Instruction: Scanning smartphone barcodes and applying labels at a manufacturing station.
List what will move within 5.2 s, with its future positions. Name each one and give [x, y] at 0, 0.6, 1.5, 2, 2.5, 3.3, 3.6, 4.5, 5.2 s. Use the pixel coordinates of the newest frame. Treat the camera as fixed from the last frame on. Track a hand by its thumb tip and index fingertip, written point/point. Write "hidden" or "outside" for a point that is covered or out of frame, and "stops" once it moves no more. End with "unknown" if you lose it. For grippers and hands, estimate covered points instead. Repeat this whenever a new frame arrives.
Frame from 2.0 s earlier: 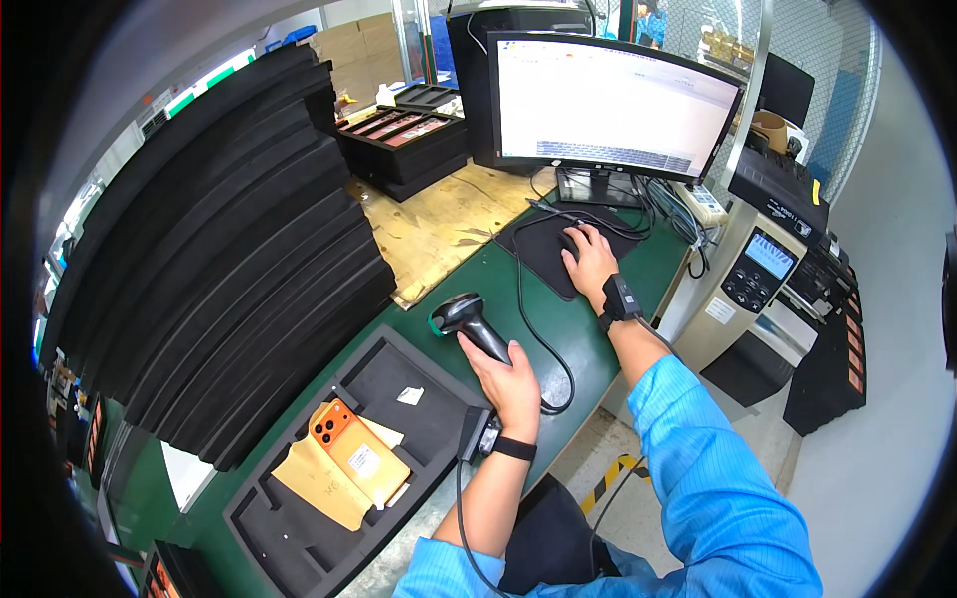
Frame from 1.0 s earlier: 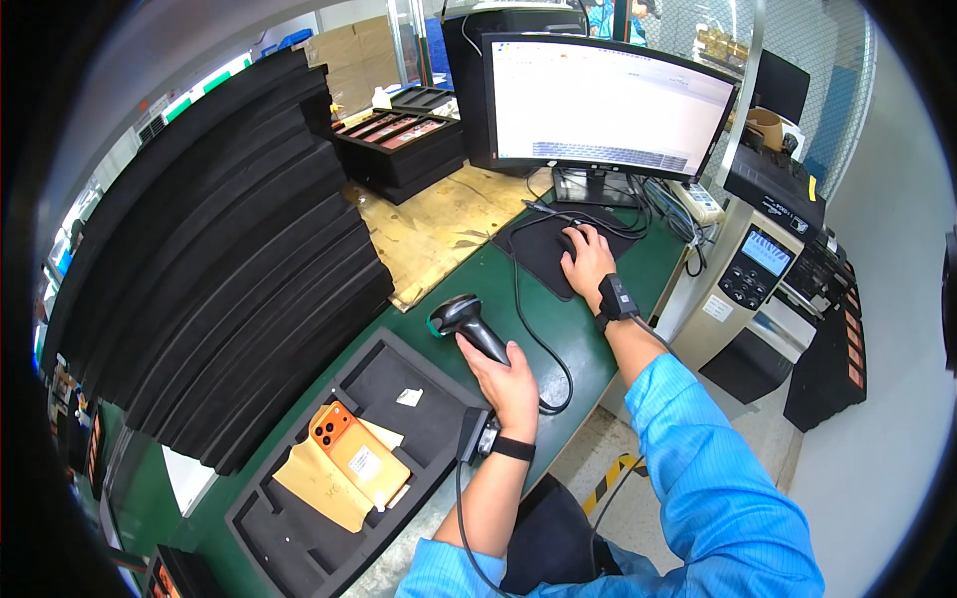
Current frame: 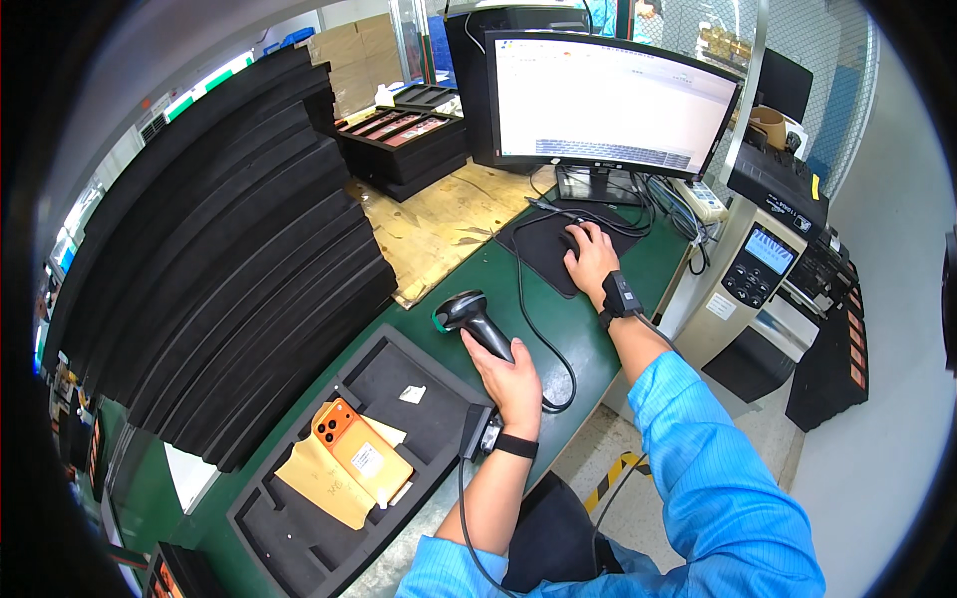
black handheld barcode scanner: [476, 321] [477, 322] [426, 440] [379, 472] [496, 342] [493, 328] stops
left hand: [515, 340]/[460, 330] [516, 341]/[461, 331] [488, 434]/[418, 429] [412, 467]/[403, 460] [523, 352]/[495, 337] [521, 348]/[477, 333] unknown

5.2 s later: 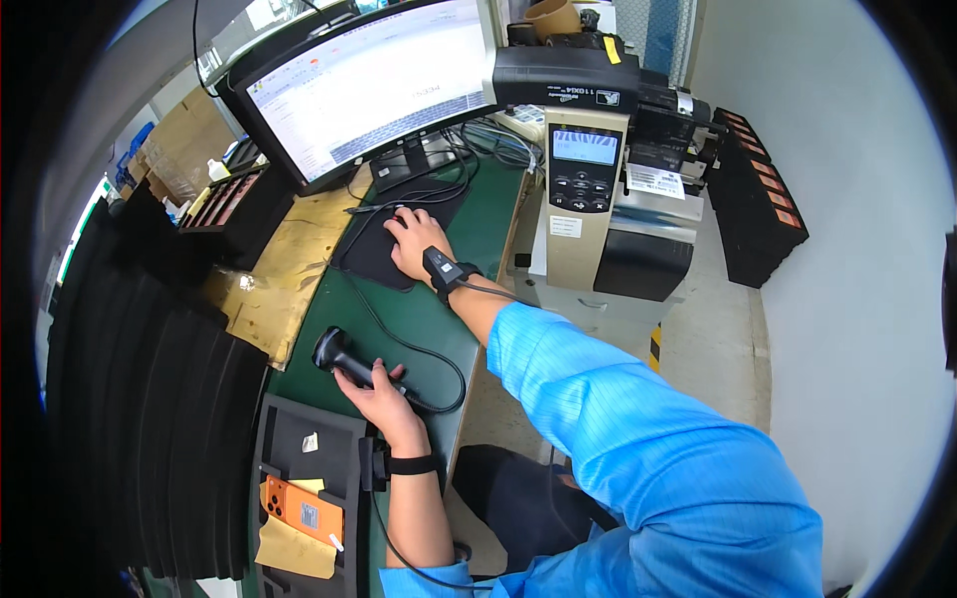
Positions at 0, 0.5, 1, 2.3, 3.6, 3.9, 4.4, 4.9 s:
white printed label: [655, 182] [655, 182] [655, 182] [290, 429] hidden hidden hidden hidden
left hand: [376, 364]/[338, 363] [378, 363]/[341, 361] [374, 368]/[341, 365] [317, 513]/[314, 492] [317, 514]/[310, 497] [399, 402]/[353, 375] [410, 390]/[356, 363] [410, 387]/[353, 364]
right hand: [400, 246]/[390, 224] [398, 244]/[388, 222] [614, 238]/[615, 228] [340, 422]/[350, 427] [401, 250]/[396, 219] [406, 244]/[396, 222] stops

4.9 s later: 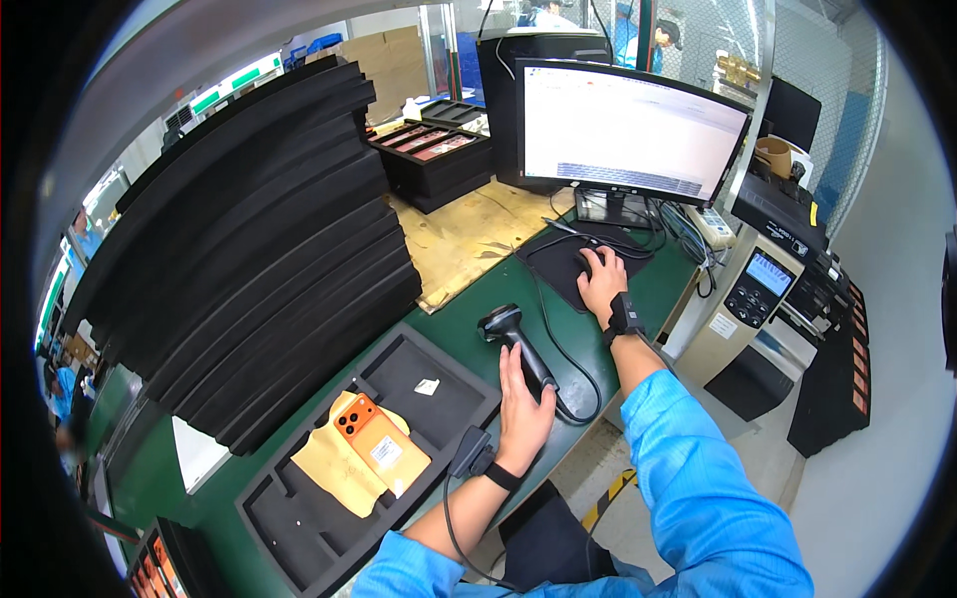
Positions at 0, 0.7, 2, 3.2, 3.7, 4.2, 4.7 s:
black handheld barcode scanner: [517, 339] [517, 339] [517, 339] [517, 339] [519, 344] [366, 21] [297, 57]
left hand: [547, 388]/[513, 344] [548, 387]/[514, 342] [547, 386]/[515, 343] [547, 386]/[507, 350] [557, 378]/[517, 351] [566, 401]/[565, 362] [563, 411]/[569, 389]
right hand: [587, 276]/[586, 251] [588, 274]/[598, 248] [589, 275]/[596, 244] [589, 272]/[590, 252] [540, 355]/[540, 335] [392, 35]/[391, 57] [275, 48]/[285, 65]

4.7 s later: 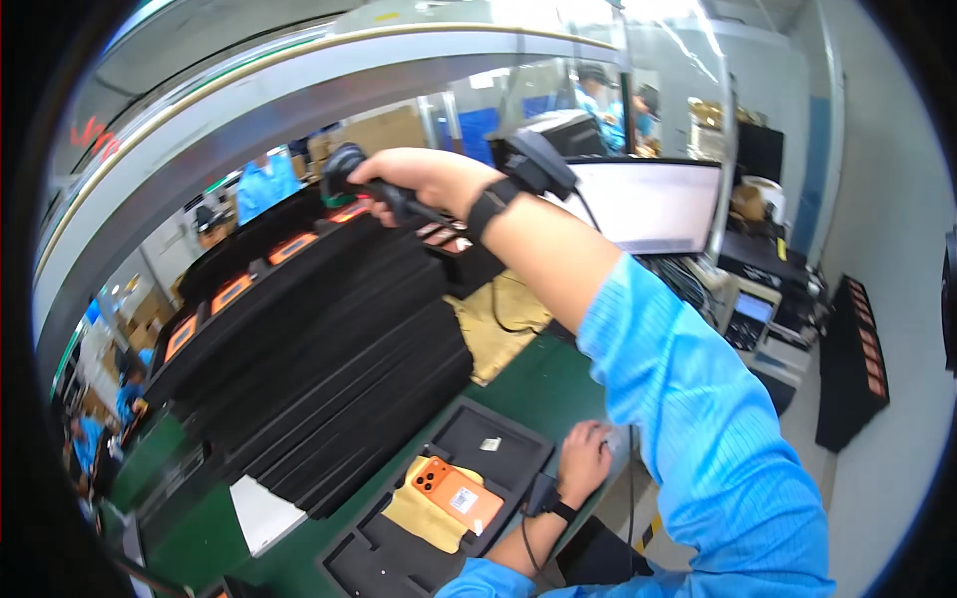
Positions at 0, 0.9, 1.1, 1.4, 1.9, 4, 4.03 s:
black handheld barcode scanner: [374, 187] [361, 162] [366, 156] [373, 150] [379, 162] [554, 388] [554, 388]
left hand: [603, 449]/[606, 431] [599, 448]/[602, 437] [598, 448]/[601, 436] [599, 450]/[601, 436] [600, 464]/[603, 453] [603, 498]/[616, 482] [603, 498]/[616, 482]
right hand: [351, 176]/[360, 191] [340, 165]/[347, 172] [350, 153]/[359, 164] [362, 146]/[371, 155] [370, 158]/[376, 170] [611, 338]/[610, 318] [611, 337]/[610, 317]

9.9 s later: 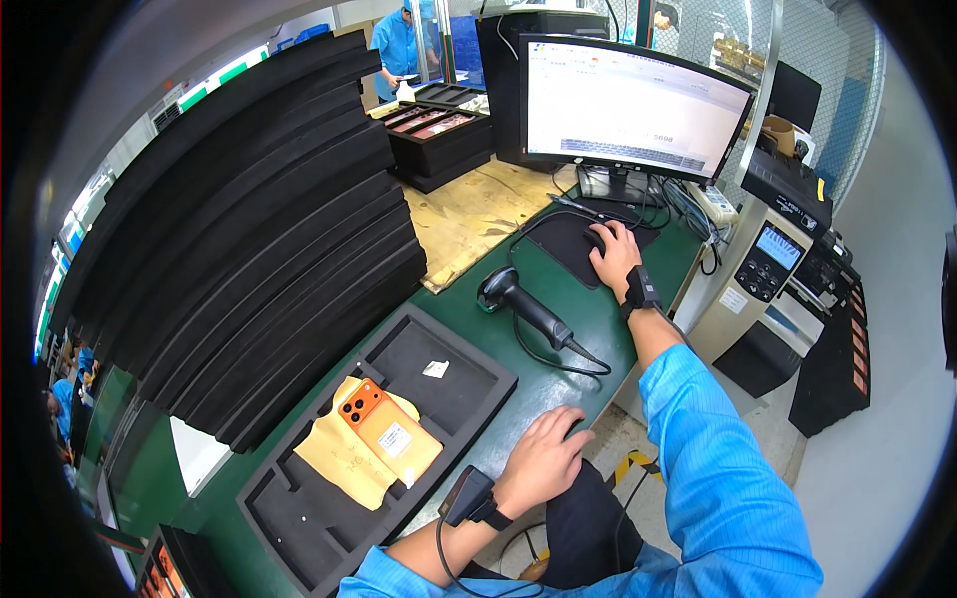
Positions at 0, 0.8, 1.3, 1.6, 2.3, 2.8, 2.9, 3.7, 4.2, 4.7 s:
right hand: [597, 251]/[595, 227] [601, 240]/[602, 217] [606, 328]/[594, 308] [522, 396]/[510, 349] [532, 409]/[537, 403] [530, 412]/[537, 380] [405, 484]/[396, 461] [254, 568]/[273, 557] outside outside

